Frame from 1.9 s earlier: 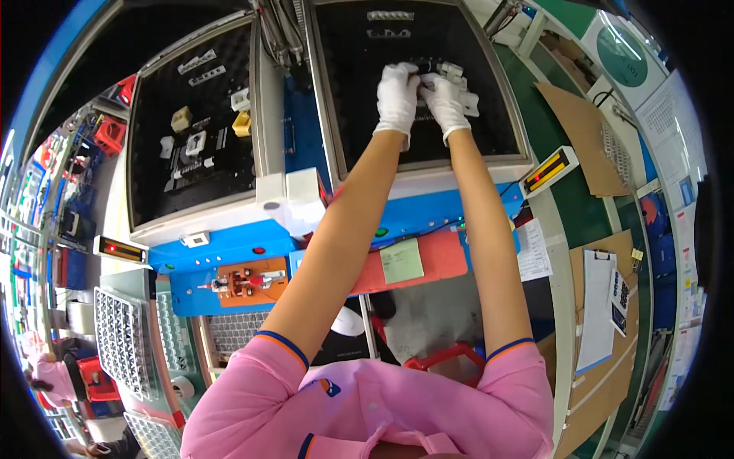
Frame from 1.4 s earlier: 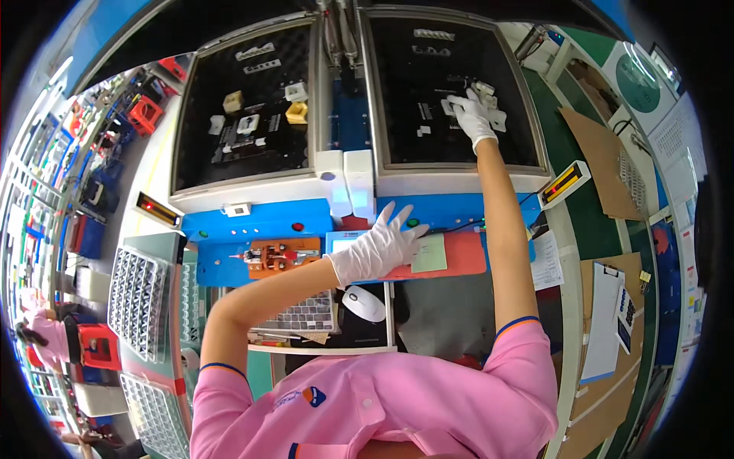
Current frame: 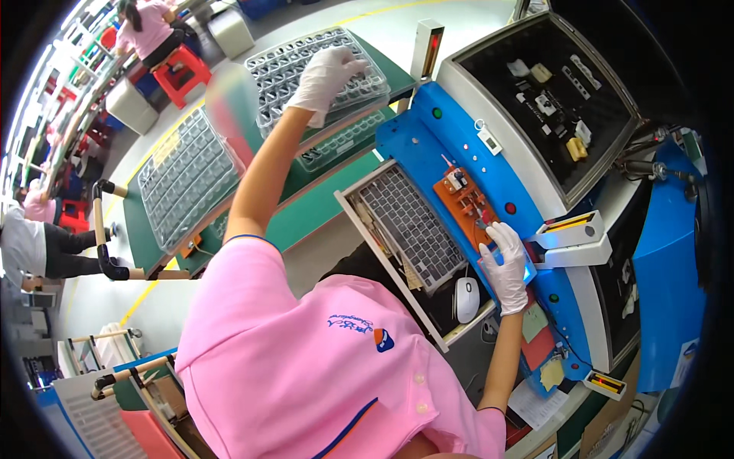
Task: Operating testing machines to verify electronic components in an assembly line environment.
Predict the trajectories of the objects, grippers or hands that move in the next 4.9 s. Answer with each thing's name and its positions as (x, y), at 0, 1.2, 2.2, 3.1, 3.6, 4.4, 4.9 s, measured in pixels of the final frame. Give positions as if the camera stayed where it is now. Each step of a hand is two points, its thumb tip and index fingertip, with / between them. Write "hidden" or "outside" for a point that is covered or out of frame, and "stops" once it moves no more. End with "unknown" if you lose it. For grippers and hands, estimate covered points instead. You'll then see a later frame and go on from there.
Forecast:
small black earbud: (455, 180) (455, 180) (463, 169) (504, 239) (542, 147) (543, 105) (547, 104)
small black earbud: hidden hidden (448, 165) (449, 179) stops
small black earbud: (546, 103) (546, 103) (546, 103) (546, 103) (546, 103) (517, 119) (484, 129)
left hand: (367, 69)/(353, 68) (149, 178)/(145, 178) (439, 165)/(450, 157) (456, 185)/(465, 178) (512, 123)/(529, 116) (525, 124)/(528, 115) (470, 157)/(471, 153)
right hand: (486, 246)/(495, 225) (485, 227)/(488, 203) (463, 177)/(463, 162) (500, 241)/(513, 224) (536, 145)/(543, 134) (540, 102)/(546, 96) (504, 203)/(512, 197)

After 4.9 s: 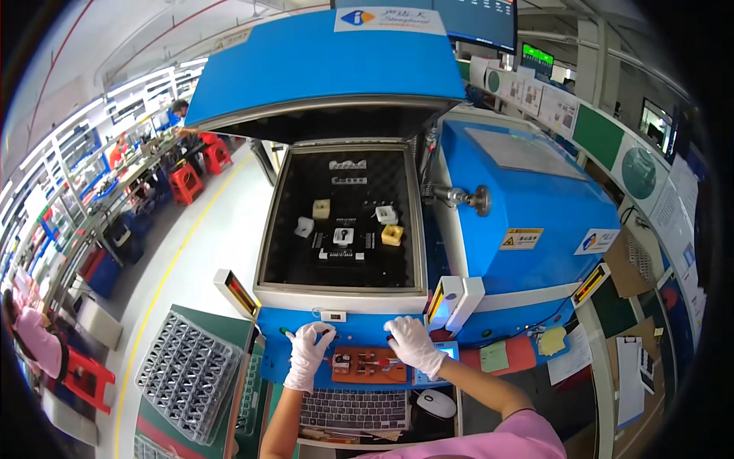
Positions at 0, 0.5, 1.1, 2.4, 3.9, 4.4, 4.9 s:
small black earbud: (342, 361) (342, 361) (331, 355) (435, 359) (502, 232) (513, 235) (513, 235)
small black earbud: (321, 315) (311, 338) (315, 362) (366, 358) hidden hidden hidden
left hand: (333, 335)/(331, 332) (322, 338)/(321, 329) (322, 366)/(318, 354) (365, 362)/(370, 350) (505, 315)/(506, 303) (456, 350)/(465, 334) (463, 353)/(472, 340)
right hand: (385, 334)/(385, 326) (376, 359)/(369, 352) (344, 354)/(337, 349) (436, 354)/(431, 346) (500, 232)/(498, 224) (545, 238)/(558, 220) (549, 321)/(568, 307)

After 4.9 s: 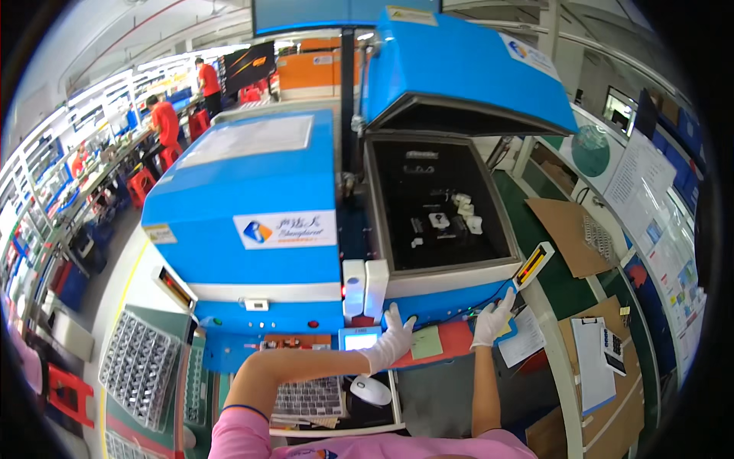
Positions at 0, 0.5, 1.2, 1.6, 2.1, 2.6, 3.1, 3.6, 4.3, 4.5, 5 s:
clear plastic compartment tray: outside outside outside outside outside outside (235, 448) (142, 381) (139, 366) stops
left hand: (398, 337)/(407, 325) (399, 327)/(401, 321) (161, 324)/(156, 327) (157, 328)/(152, 329) outside outside outside (164, 393)/(155, 381) (115, 423)/(104, 412) unknown
right hand: (492, 303)/(512, 287) (474, 292)/(490, 270) (305, 343)/(291, 325) (301, 347)/(286, 312) (302, 341)/(289, 305) (303, 337)/(290, 305) (305, 337)/(290, 308) (308, 333)/(294, 310) (309, 338)/(297, 325) (301, 357)/(288, 347) (303, 337)/(297, 331)

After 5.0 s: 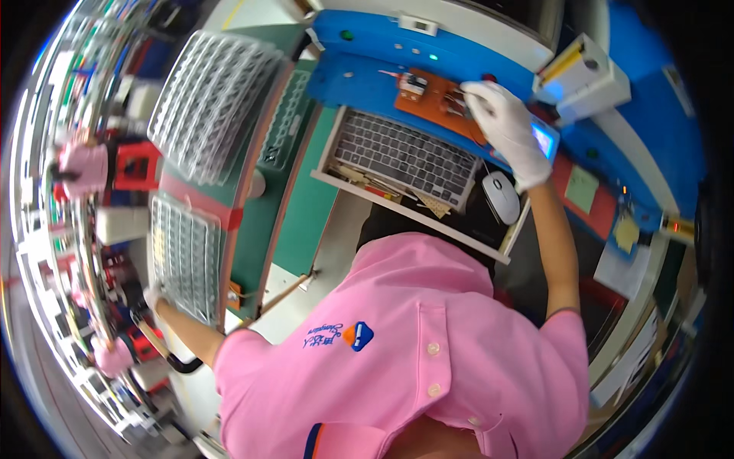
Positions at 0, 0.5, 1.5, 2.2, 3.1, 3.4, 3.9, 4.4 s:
small black earbud: outside outside outside outside hidden hidden (161, 158) (194, 163)
small black earbud: (414, 84) (416, 80) (478, 32) outside outside outside outside hidden
left hand: (151, 290)/(147, 294) (302, 109)/(306, 95) (434, 15)/outside outside (395, 58)/(395, 49) (377, 39)/(379, 33) (158, 144)/(158, 149) (192, 154)/(185, 160)
right hand: (466, 93)/(460, 84) (418, 87)/(413, 75) (475, 31)/(474, 20) outside (484, 94)/(489, 87) (490, 85)/(491, 80) (474, 104)/(473, 97) (479, 104)/(478, 100)

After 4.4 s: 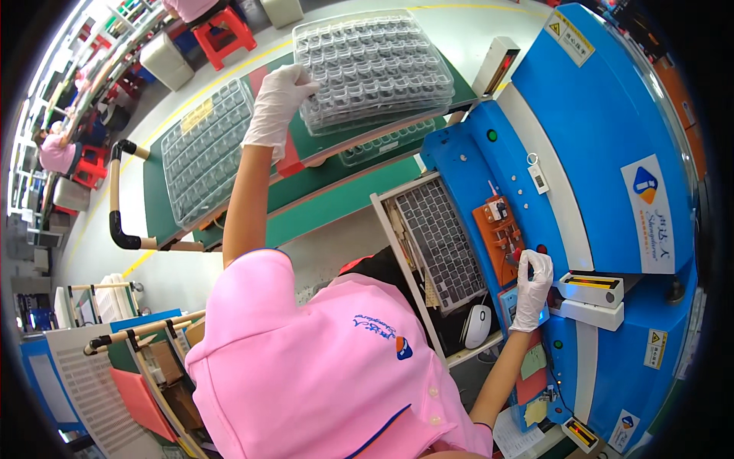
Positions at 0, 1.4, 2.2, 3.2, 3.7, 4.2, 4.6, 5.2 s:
small black earbud: (497, 210) (498, 203) (526, 297) hidden hidden hidden hidden (631, 328)
left hand: (318, 87)/(305, 83) (244, 140)/(242, 126) (499, 210)/(507, 206) (615, 355)/(636, 348) (628, 329)/(634, 324) unknown
right hand: (523, 258)/(524, 254) (499, 207)/(502, 192) (520, 299)/(532, 288) (646, 324)/(648, 324) (637, 329)/(637, 330) (636, 329)/(641, 327) (631, 326)/(635, 322) (622, 365)/(634, 376)

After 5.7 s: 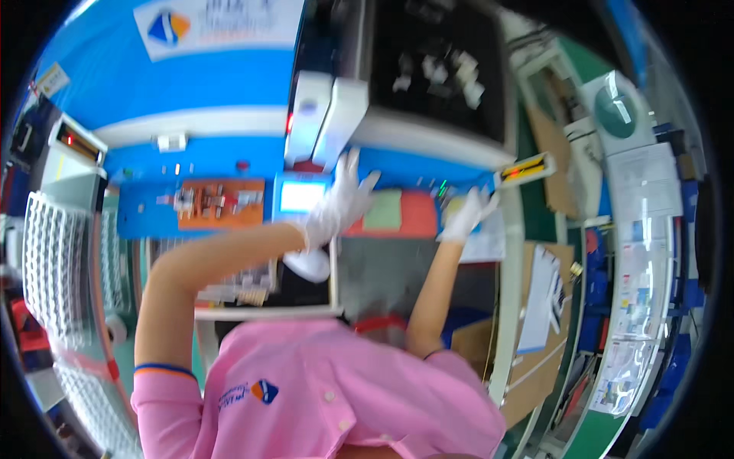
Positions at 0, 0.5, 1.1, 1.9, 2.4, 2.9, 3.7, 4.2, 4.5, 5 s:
clear plastic compartment tray: (97, 411) (97, 411) (97, 411) (94, 415) (120, 434) (184, 389) (131, 375) (107, 381) hidden hidden
small black earbud: hidden (356, 216) (33, 296) hidden hidden hidden hidden hidden hidden hidden
small black earbud: hidden hidden hidden hidden hidden hidden hidden (216, 47) (219, 45) (159, 42)
small black earbud: (185, 201) (185, 201) (185, 201) (185, 201) (185, 201) (184, 202) (222, 121) (231, 30) (234, 34) (223, 48)
left hand: (360, 204)/(363, 195) (350, 226)/(357, 212) (30, 290)/(32, 295) (87, 377)/(86, 386) outside/(145, 458) (225, 392)/(220, 382) (144, 386)/(134, 382) (151, 139)/(157, 110) (208, 55)/(219, 40) (169, 49)/(163, 39)
right hand: (475, 187)/(498, 190) (454, 199)/(487, 196) (256, 211)/(244, 198) (244, 198)/(227, 180) (238, 198)/(228, 187) (185, 200)/(171, 189) (211, 125)/(204, 112) (225, 28)/(232, 25) (230, 27)/(239, 27) (216, 46)/(223, 40)

